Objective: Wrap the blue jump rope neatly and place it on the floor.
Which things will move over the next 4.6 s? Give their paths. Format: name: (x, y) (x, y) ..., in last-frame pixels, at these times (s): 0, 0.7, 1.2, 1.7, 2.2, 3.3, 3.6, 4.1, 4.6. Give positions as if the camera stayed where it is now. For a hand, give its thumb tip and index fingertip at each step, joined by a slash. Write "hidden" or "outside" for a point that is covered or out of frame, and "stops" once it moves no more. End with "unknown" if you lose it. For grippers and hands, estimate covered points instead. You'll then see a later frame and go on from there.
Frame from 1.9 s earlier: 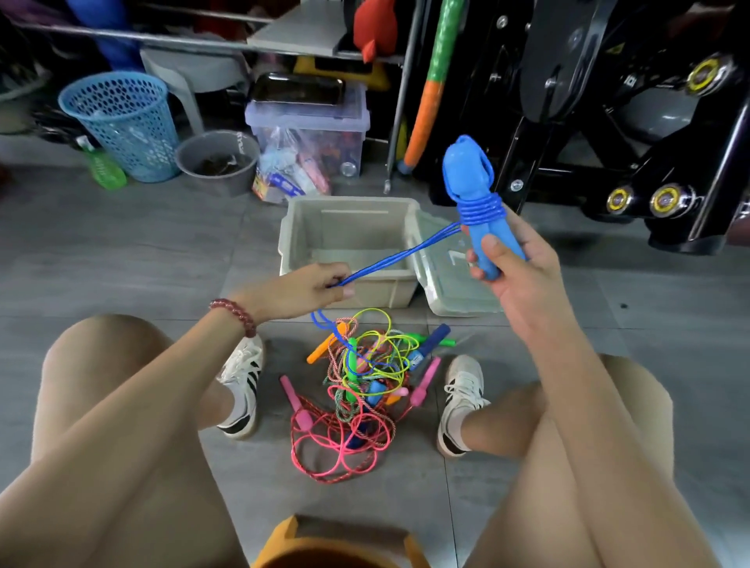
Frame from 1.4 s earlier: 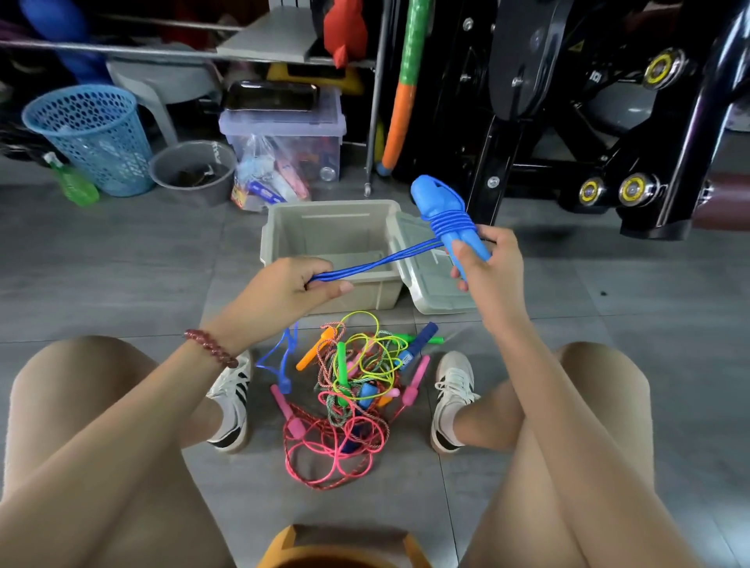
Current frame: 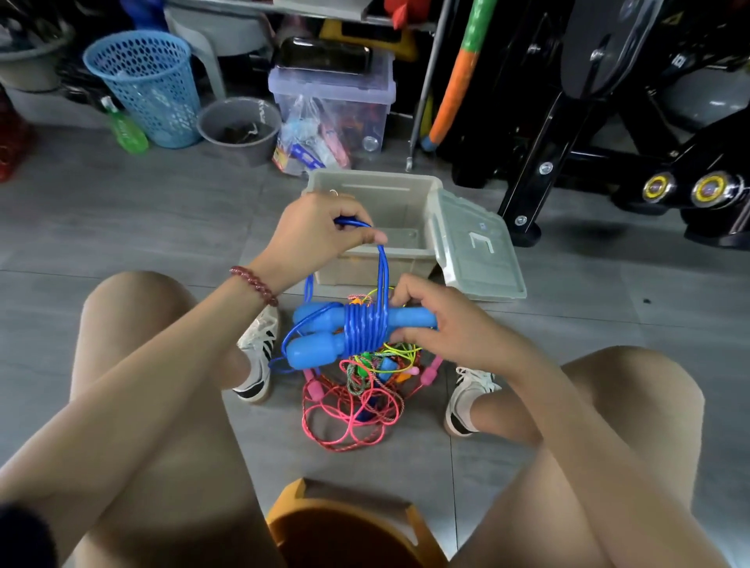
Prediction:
blue jump rope: (363, 328) (491, 198) (491, 203) (497, 199) (447, 223) (402, 278) (397, 297) (509, 187) (504, 201)
left hand: (388, 236)/(368, 237) (378, 249)/(364, 249) (367, 222)/(361, 240) (387, 250)/(369, 275) (398, 254)/(372, 261) (422, 237)/(384, 230) (414, 240)/(367, 235) (408, 237)/(398, 243) (421, 254)/(403, 277)
right hand: (392, 331)/(396, 314) (504, 226)/(498, 193) (502, 227)/(493, 210) (506, 222)/(501, 210) (472, 246)/(485, 231) (428, 285)/(432, 272) (426, 297)/(433, 280) (533, 215)/(523, 207) (523, 221)/(537, 217)

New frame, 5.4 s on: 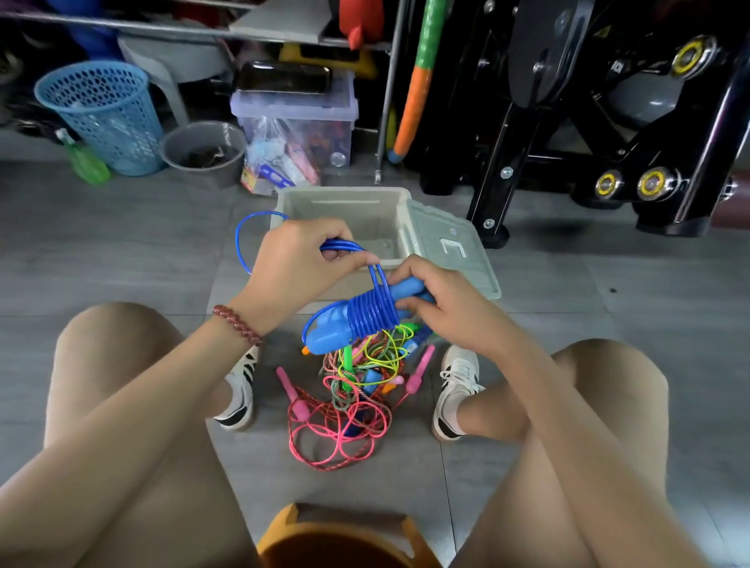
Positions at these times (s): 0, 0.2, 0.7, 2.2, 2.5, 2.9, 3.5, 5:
blue jump rope: (370, 312) (364, 319) (463, 200) (433, 227) (441, 220) (398, 235) (405, 307) (370, 208)
left hand: (378, 256)/(343, 261) (375, 254)/(340, 259) (365, 266)/(345, 275) (354, 243)/(334, 263) (376, 269)/(354, 281) (378, 249)/(350, 262) (391, 278)/(389, 266) (349, 224)/(353, 213)
right hand: (397, 300)/(392, 286) (391, 303)/(388, 293) (490, 219)/(488, 212) (452, 237)/(457, 229) (464, 241)/(458, 237) (432, 250)/(428, 235) (422, 291)/(424, 275) (379, 233)/(374, 178)

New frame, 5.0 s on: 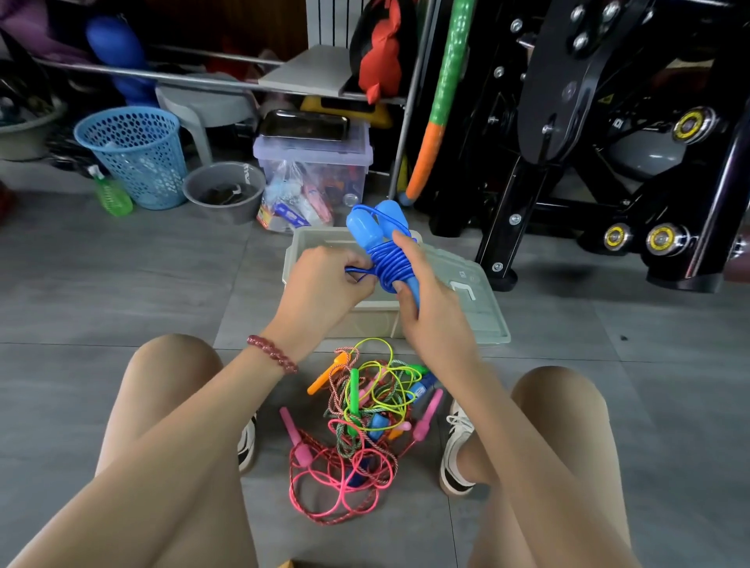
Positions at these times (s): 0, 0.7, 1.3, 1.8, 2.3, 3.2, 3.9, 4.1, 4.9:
blue jump rope: (389, 260) (412, 250) (387, 270) (413, 245) (504, 349) (499, 377) (508, 369) (513, 374) (483, 386)
left hand: (368, 275)/(372, 264) (404, 283)/(399, 247) (375, 261)/(375, 233) (392, 247)/(392, 245) (485, 341)/(479, 346) (483, 360)/(496, 349) (505, 358)/(495, 358) (517, 357)/(502, 358) (501, 378)/(504, 367)
right hand: (397, 284)/(395, 233) (415, 271)/(415, 226) (383, 289)/(399, 232) (406, 271)/(423, 206) (478, 385)/(511, 322) (510, 369)/(512, 362) (524, 350)/(522, 356) (529, 348)/(525, 356) (502, 380)/(507, 377)

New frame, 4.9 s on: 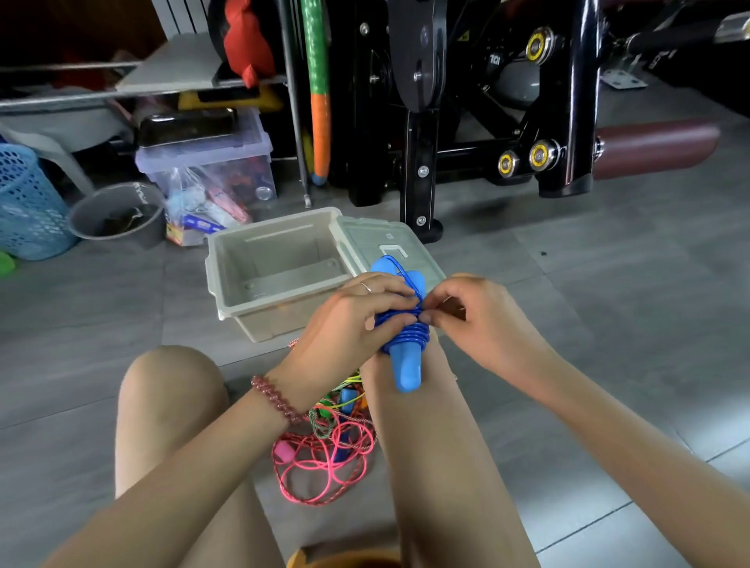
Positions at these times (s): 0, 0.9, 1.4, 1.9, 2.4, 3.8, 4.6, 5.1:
blue jump rope: (403, 326) (420, 317) (450, 315) (446, 316) (438, 324) (384, 346) (367, 352) (368, 351)
left hand: (412, 313)/(416, 303) (415, 304)/(422, 287) (429, 298)/(432, 297) (423, 293)/(440, 259) (428, 293)/(446, 277) (388, 331)/(407, 312) (354, 325)/(378, 331) (376, 355)/(368, 337)
right hand: (419, 315)/(422, 311) (432, 287)/(424, 295) (451, 290)/(445, 277) (457, 298)/(452, 290) (453, 306)/(448, 298) (392, 359)/(406, 353) (378, 397)/(379, 377) (384, 375)/(392, 330)

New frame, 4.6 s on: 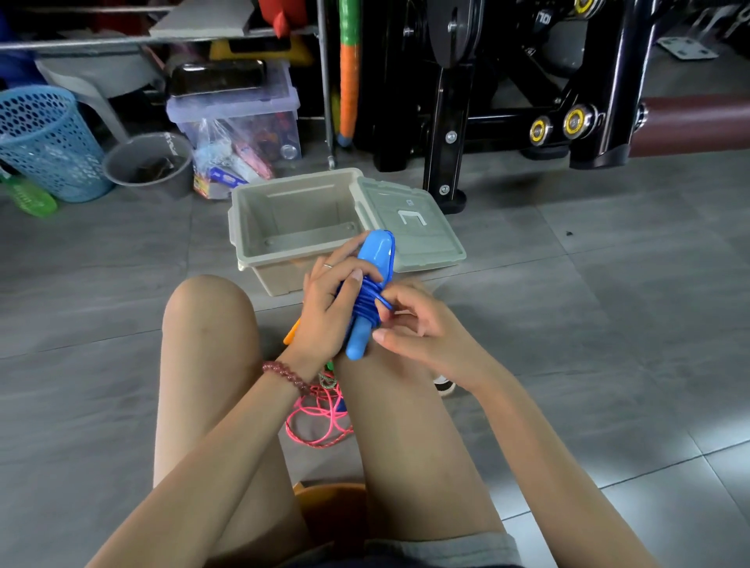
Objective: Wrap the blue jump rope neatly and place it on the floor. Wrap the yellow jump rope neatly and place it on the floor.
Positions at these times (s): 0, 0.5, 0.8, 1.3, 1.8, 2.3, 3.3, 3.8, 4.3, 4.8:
blue jump rope: (368, 295) (372, 307) (345, 250) (372, 207) (446, 305) (443, 290) (421, 286) stops
yellow jump rope with orange handles: (292, 331) (292, 331) (292, 331) (292, 331) (292, 331) (292, 331) (335, 264) (370, 239) (340, 232) (335, 208)
left hand: (358, 270)/(382, 280) (377, 299)/(371, 282) (318, 241)/(326, 239) (355, 235)/(355, 254) (396, 296)/(402, 303) (361, 311)/(371, 315) (352, 320)/(352, 293) (319, 317)/(321, 316) (318, 211)/(334, 219) (322, 232)/(318, 221)
right hand: (374, 338)/(377, 320) (382, 318)/(394, 278) (344, 293)/(356, 242) (366, 265)/(382, 219) (436, 330)/(451, 329) (433, 327)/(439, 309) (358, 282)/(349, 274) (401, 210)/(393, 209) (337, 290)/(332, 292) (391, 182)/(386, 205)

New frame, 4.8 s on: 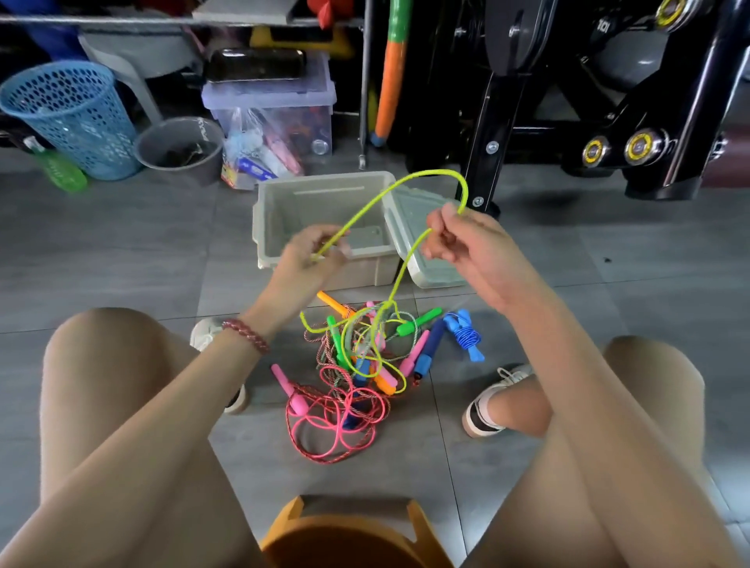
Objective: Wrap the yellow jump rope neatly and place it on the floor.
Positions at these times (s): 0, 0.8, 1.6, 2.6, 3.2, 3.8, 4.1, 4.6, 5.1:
yellow jump rope with orange handles: (396, 279) (332, 281) (392, 288) (367, 291) (388, 300) (392, 314) (383, 301) (404, 313) (385, 308)
left hand: (353, 250)/(349, 237) (316, 202)/(335, 214) (402, 306)/(410, 283) (298, 199)/(313, 205) (366, 270)/(362, 281) (384, 284)/(374, 245) (375, 266)/(379, 221) (378, 316)/(369, 344) (362, 269)/(362, 262)
right hand: (437, 206)/(430, 233) (346, 322)/(347, 322) (405, 205)/(380, 213) (379, 308)/(371, 318) (416, 204)/(402, 207) (364, 264)/(354, 257) (388, 221)/(372, 219) (422, 215)/(400, 193) (365, 280)/(356, 245)

